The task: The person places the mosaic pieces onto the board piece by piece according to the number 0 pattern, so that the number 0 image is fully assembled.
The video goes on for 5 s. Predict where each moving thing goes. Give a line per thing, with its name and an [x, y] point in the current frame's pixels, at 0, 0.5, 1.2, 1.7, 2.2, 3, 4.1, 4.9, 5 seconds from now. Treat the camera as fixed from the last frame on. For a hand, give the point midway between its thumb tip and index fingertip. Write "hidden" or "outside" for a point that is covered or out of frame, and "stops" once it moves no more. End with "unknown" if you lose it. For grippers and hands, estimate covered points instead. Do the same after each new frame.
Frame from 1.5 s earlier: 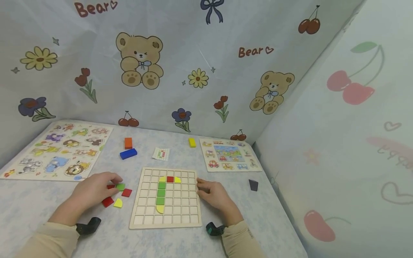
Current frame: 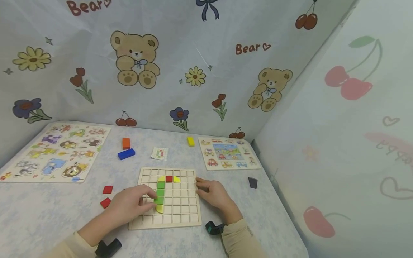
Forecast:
green square tile: [156, 200] [168, 211] stops
red square tile: [126, 193] [126, 193] [126, 193] [126, 193] [126, 193] [126, 192] [167, 186] [178, 185] [178, 185]
left hand: [159, 204] [169, 216] [170, 215] [154, 193] [131, 193] [128, 194] [169, 187] [179, 189] [179, 188]

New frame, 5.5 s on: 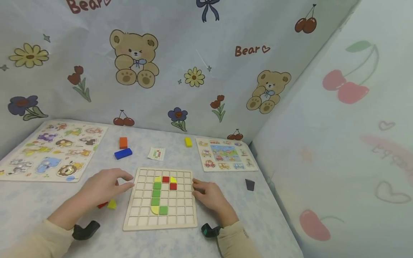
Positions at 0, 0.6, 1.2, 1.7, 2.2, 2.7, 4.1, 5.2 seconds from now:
red square tile: [103, 190] [103, 190] [104, 190] [103, 186] [108, 184] [145, 189] [174, 193] [173, 194]
left hand: [136, 184] [103, 191] [105, 192] [104, 189] [110, 188] [147, 191] [175, 198] [105, 201]

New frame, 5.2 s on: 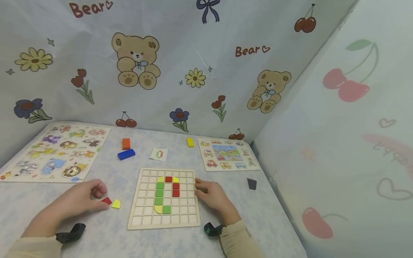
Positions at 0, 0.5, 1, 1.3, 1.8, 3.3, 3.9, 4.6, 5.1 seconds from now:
red square tile: [106, 201] [104, 193] [110, 184] [123, 185] [160, 190] [176, 201] stops
yellow quarter-circle tile: [116, 204] [116, 204] [116, 204] [116, 204] hidden hidden [117, 200] [134, 200] [173, 209]
left hand: [109, 201] [107, 195] [109, 187] [124, 187] [162, 192] [150, 190] [122, 203] [137, 203] [174, 213]

